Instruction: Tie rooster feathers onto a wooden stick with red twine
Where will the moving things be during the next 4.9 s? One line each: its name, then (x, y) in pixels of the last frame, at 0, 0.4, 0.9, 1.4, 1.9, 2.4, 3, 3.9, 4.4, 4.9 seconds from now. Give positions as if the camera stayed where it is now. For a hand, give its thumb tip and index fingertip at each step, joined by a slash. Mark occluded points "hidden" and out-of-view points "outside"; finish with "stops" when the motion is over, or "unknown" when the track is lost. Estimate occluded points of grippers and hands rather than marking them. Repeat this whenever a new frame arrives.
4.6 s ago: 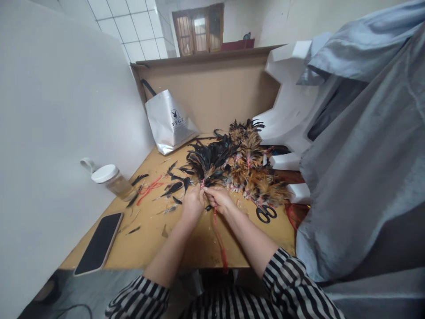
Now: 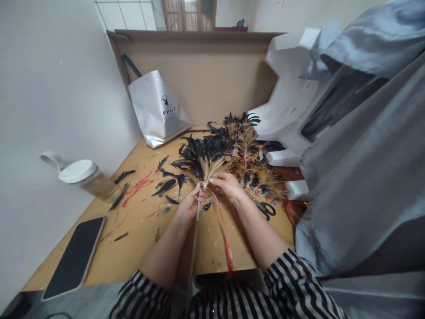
red twine: (224, 229) (224, 229) (224, 229) (224, 229) (225, 234) (223, 239) (228, 240) (231, 239) (227, 235) (222, 234)
small brown feather bunch: (212, 170) (209, 175) (210, 177) (209, 176) (199, 174) (202, 175) hidden hidden hidden hidden
left hand: (201, 185)/(204, 184) (204, 189)/(206, 188) (208, 185)/(208, 191) (210, 188)/(208, 192) (203, 185)/(201, 190) (203, 186)/(202, 188) (209, 192)/(207, 181) (208, 183)/(205, 191) (207, 185)/(205, 191) (197, 188)/(199, 184)
right hand: (208, 179)/(211, 182) (206, 185)/(207, 187) (207, 187)/(209, 187) (206, 186)/(209, 186) (203, 187)/(205, 191) (201, 187)/(202, 192) (205, 186)/(204, 192) (206, 185)/(206, 188) (206, 186)/(205, 189) (226, 185)/(225, 187)

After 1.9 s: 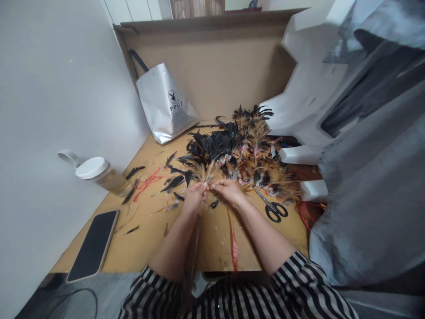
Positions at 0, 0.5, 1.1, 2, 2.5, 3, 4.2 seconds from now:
wooden stick with tied feathers: (204, 180) (204, 179) (212, 177) (212, 176) (212, 176) (204, 176) (209, 180)
red twine: (232, 234) (230, 240) (235, 241) (239, 242) (235, 238) (230, 236) (230, 236)
small brown feather bunch: hidden hidden hidden hidden hidden (237, 170) (220, 170)
left hand: (210, 183)/(208, 189) (210, 184)/(209, 186) (216, 191)/(215, 180) (215, 182)/(212, 190) (214, 183)/(212, 189) (205, 186)/(206, 182) (210, 186)/(211, 186)
right hand: (210, 185)/(212, 189) (209, 186)/(209, 190) (213, 184)/(211, 190) (213, 184)/(214, 187) (213, 185)/(213, 188) (234, 183)/(233, 186) (216, 185)/(209, 185)

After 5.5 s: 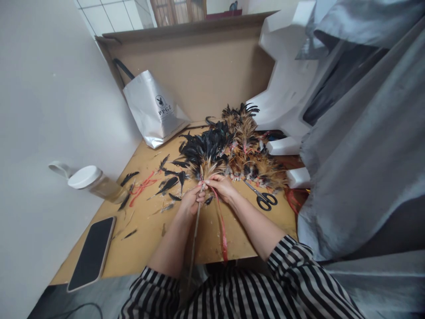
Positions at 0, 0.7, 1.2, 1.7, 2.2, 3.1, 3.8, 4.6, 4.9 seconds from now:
red twine: (222, 223) (223, 225) (223, 227) (220, 229) (221, 230) (223, 226) (231, 226) (222, 226) (222, 226)

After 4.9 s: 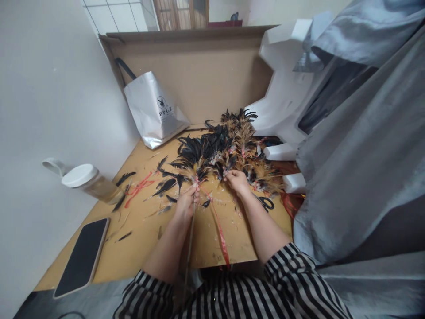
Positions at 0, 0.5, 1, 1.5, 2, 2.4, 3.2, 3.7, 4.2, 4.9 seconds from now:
wooden stick with tied feathers: (197, 177) (198, 181) (200, 181) (200, 180) (199, 180) (199, 181) (203, 180) stops
red twine: (220, 229) (220, 229) (220, 229) (220, 229) (225, 233) (223, 231) (222, 233) (221, 232) (226, 230) (228, 228)
small brown feather bunch: (228, 166) (205, 172) (204, 174) (204, 173) (202, 173) (202, 174) hidden hidden hidden hidden
left hand: (200, 184)/(197, 187) (202, 185)/(201, 186) (203, 185)/(202, 187) (205, 185)/(205, 189) (203, 185)/(203, 190) (205, 187)/(203, 191) (203, 189)/(206, 184) (205, 189)/(204, 182) (207, 184)/(208, 184) (209, 185)/(210, 188)
right hand: (224, 173)/(225, 179) (203, 185)/(203, 189) (201, 187)/(204, 190) (202, 189)/(204, 189) (203, 189)/(203, 191) (203, 187)/(206, 190) (204, 185)/(210, 189) (206, 185)/(211, 189) (208, 183)/(215, 186) (209, 184)/(211, 188)

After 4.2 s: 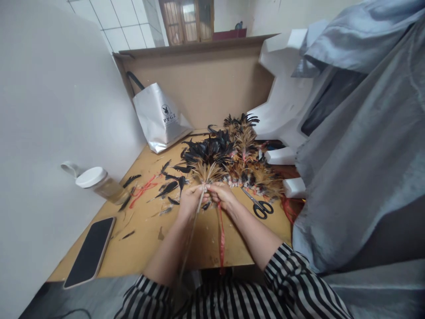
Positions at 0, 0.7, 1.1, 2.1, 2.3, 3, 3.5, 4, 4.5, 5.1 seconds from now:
wooden stick with tied feathers: (205, 183) (205, 182) (203, 183) (203, 184) (202, 184) (199, 185) stops
left hand: (205, 187)/(207, 187) (207, 188)/(209, 191) (206, 188)/(208, 191) (208, 191)/(209, 193) (204, 188)/(206, 192) (202, 189)/(201, 191) (198, 190)/(199, 189) stops

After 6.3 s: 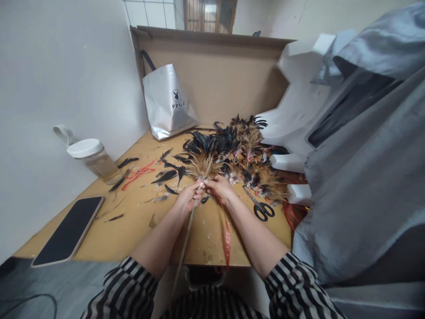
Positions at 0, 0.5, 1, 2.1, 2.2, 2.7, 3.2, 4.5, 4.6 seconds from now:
red twine: (226, 229) (223, 230) (222, 230) (218, 229) (218, 229) (221, 230) (217, 229) (220, 225) (220, 225)

